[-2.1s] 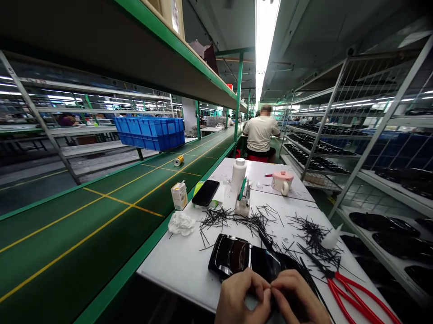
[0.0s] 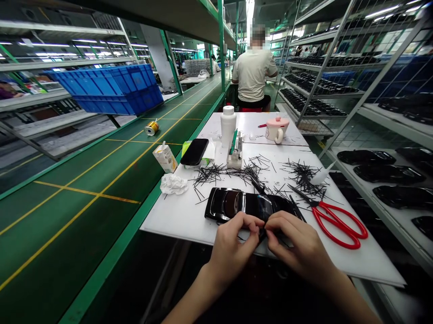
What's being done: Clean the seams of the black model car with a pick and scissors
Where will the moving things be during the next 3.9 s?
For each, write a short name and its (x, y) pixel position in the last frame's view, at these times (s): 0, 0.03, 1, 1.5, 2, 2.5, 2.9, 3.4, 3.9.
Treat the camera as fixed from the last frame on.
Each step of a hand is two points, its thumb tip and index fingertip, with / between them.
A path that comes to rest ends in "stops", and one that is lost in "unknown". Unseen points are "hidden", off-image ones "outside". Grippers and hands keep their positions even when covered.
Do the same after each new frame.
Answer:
left hand: (257, 230)/(256, 236) (257, 230)/(255, 236) (260, 234)/(257, 235) (263, 230)/(256, 230) (254, 225)/(251, 228) (246, 223)/(246, 226) (240, 221)/(242, 224) (239, 220)/(238, 224) (238, 220)/(235, 214)
right hand: (272, 230)/(267, 235) (272, 230)/(267, 235) (271, 235)/(257, 232) (274, 230)/(262, 230) (279, 226)/(271, 227) (279, 227)/(272, 229) (275, 227)/(267, 227) (251, 220)/(241, 218) (260, 224)/(252, 225)

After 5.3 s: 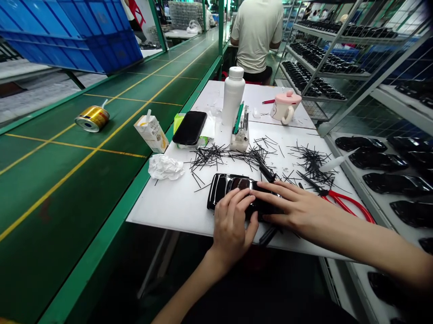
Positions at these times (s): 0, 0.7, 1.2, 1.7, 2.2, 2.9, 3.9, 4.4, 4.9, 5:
black model car: (252, 193) (254, 195) (260, 196) (263, 198) (268, 200) (272, 203) (269, 204) stops
red-handled scissors: (334, 198) (334, 198) (334, 198) (334, 198) (331, 197) (320, 246) (316, 247) (319, 250) (355, 212) (351, 208)
left hand: (251, 213)/(254, 198) (249, 217)/(253, 202) (264, 222)/(273, 213) (266, 218)/(263, 226) (263, 212)/(256, 221) (265, 213)/(258, 222) (265, 215)/(258, 225) (265, 216)/(257, 225) (256, 214)/(253, 226) (250, 212)/(248, 224)
right hand: (277, 214)/(264, 219) (271, 217)/(261, 220) (284, 220)/(278, 230) (282, 213)/(275, 219) (337, 208)/(334, 206) (314, 259)/(309, 235) (307, 258)/(301, 234) (308, 258)/(303, 235) (340, 221)/(342, 203) (341, 217)/(338, 201)

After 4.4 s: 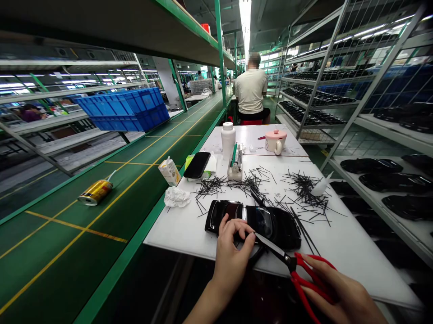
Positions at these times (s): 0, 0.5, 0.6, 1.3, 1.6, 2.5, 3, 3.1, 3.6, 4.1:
black model car: (252, 222) (252, 222) (251, 222) (247, 221) (243, 218) stops
red-handled scissors: (302, 269) (339, 232) (335, 229) stops
small white glue bottle with nozzle: (320, 187) (320, 187) (320, 187) (309, 183) (298, 241) (268, 245) stops
left hand: (251, 234)/(242, 242) (243, 232)/(238, 242) (238, 230)/(235, 240) (230, 236)/(232, 246) (233, 236)/(233, 245) stops
right hand: (307, 287)/(298, 260) (340, 247)/(342, 228) (340, 243)/(338, 225) (303, 186)/(307, 176) (284, 235)/(282, 233) (258, 241)/(253, 243) stops

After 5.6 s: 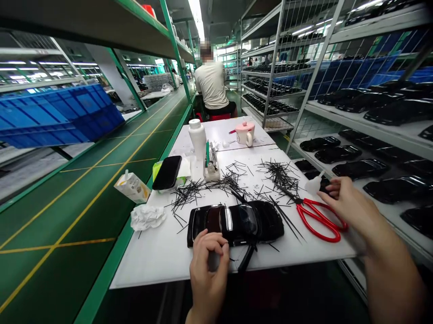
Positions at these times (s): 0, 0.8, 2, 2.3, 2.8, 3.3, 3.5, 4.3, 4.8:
black tweezers-style pick: (286, 217) (298, 235) (282, 224) (283, 230) (277, 239) stops
left hand: (222, 246)/(221, 257) (235, 242)/(234, 253) (238, 244)/(233, 259) (220, 243)/(217, 249) (228, 239)/(224, 234) (231, 239)/(224, 233) stops
right hand: (317, 191)/(326, 185) (274, 244)/(269, 236) (264, 234)/(259, 231) (266, 243)/(261, 240) (264, 244)/(256, 245) (262, 244)/(257, 247) (262, 245)/(257, 248) (260, 244)/(255, 246) (259, 244)/(254, 245)

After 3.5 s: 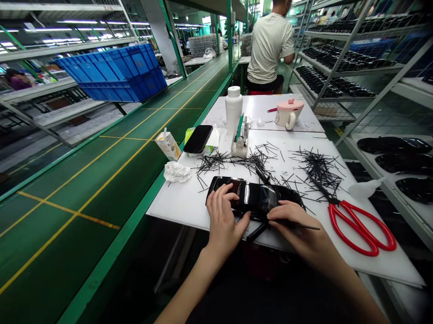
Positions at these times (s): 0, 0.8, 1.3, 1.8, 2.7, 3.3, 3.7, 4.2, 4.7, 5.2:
black tweezers-style pick: (294, 224) (293, 224) (292, 223) (291, 223) (283, 212) (289, 213) (286, 214) (273, 209) (298, 209) (283, 214)
right hand: (274, 223)/(269, 223) (272, 222)/(267, 221) (271, 222)/(266, 220) (271, 221)/(265, 220) (265, 211)/(263, 212) (265, 213)/(264, 212) (264, 214)/(262, 212) (258, 210)/(256, 213) (269, 211)/(268, 214) (263, 213)/(261, 216)

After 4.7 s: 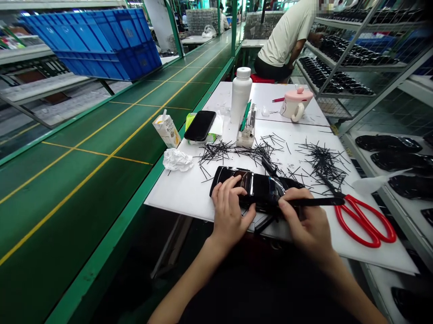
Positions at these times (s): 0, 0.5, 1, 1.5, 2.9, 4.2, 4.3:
black model car: (258, 188) (258, 187) (258, 188) (258, 188) (260, 191) (268, 191) (269, 192)
black tweezers-style pick: (308, 202) (291, 206) (292, 206) (289, 206) (369, 207) (324, 225) (324, 226)
left hand: (251, 202)/(246, 197) (251, 202)/(247, 197) (251, 202)/(247, 197) (251, 202)/(247, 197) (247, 204)/(245, 200) (261, 237)/(250, 191) (261, 236)/(249, 189)
right hand: (280, 203)/(280, 206) (273, 205)/(272, 208) (274, 205)/(272, 209) (272, 205)/(270, 208) (337, 199)/(344, 196) (301, 208)/(304, 199) (301, 210)/(304, 200)

